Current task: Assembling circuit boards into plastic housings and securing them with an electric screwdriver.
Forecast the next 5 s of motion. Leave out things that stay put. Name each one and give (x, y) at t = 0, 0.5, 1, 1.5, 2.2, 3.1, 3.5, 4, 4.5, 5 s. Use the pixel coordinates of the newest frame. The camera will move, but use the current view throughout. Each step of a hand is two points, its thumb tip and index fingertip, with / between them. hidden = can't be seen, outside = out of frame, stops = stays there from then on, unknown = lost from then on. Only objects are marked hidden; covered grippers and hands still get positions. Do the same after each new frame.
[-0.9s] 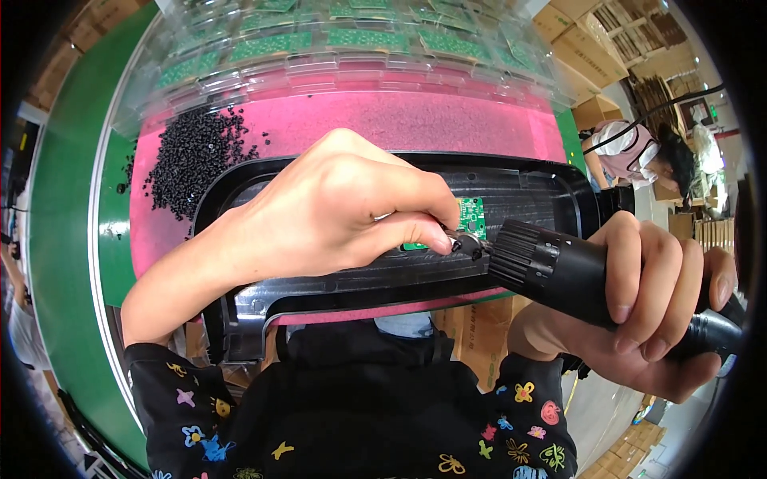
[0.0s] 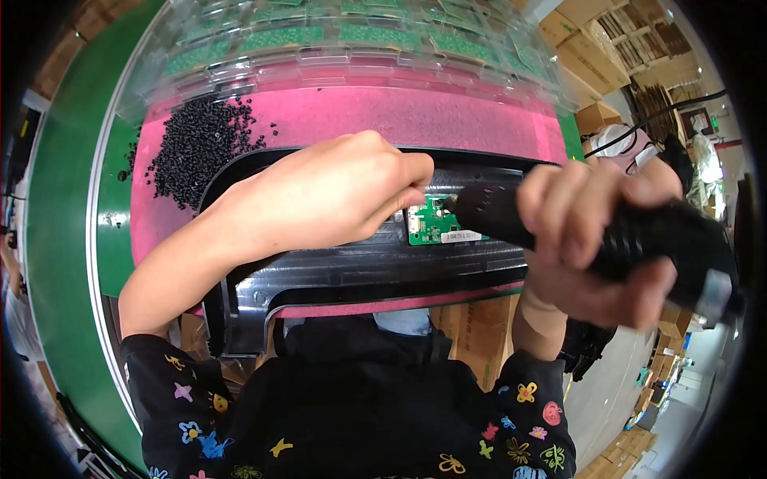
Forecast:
black electric screwdriver: (593, 234) (564, 185) (552, 130) (596, 251) (575, 246) (569, 263) (563, 243) (539, 235) (567, 268) (586, 267)
left hand: (406, 199)/(394, 192) (405, 182)/(371, 179) (389, 202)/(377, 192) (424, 223)/(447, 185) (393, 198)/(442, 175) (408, 237)/(421, 211) (396, 202)/(435, 189) (394, 185)/(460, 155) (404, 211)/(480, 186) (442, 240)/(510, 210)
right hand: (668, 313)/(649, 178) (580, 173)/(535, 114) (496, 123)/(474, 88) (701, 335)/(697, 223) (650, 307)/(612, 190) (659, 348)/(646, 221) (622, 277)/(567, 180) (545, 296)/(515, 194) (623, 362)/(619, 238) (670, 378)/(690, 261)

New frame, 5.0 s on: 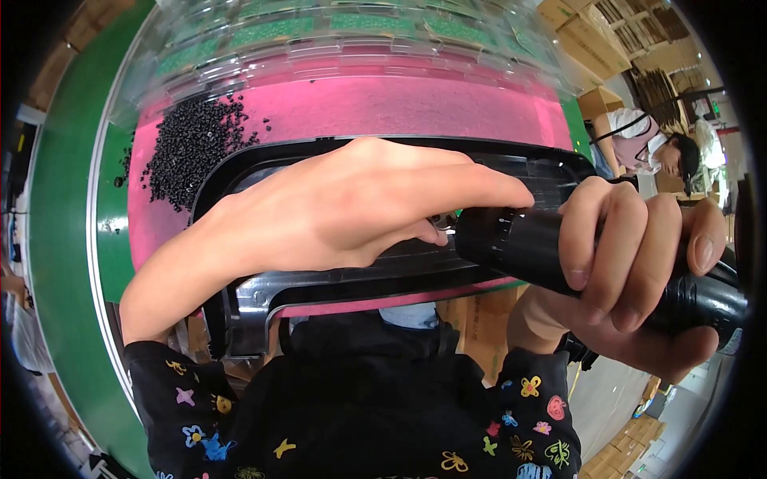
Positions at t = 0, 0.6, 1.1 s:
black electric screwdriver: (599, 261) (626, 219) (656, 214)
left hand: (443, 233)/(515, 199) (411, 333)/(491, 81) (385, 164)/(396, 57)
right hand: (684, 382)/(709, 257) (670, 232)/(630, 166) (599, 215)/(592, 166)

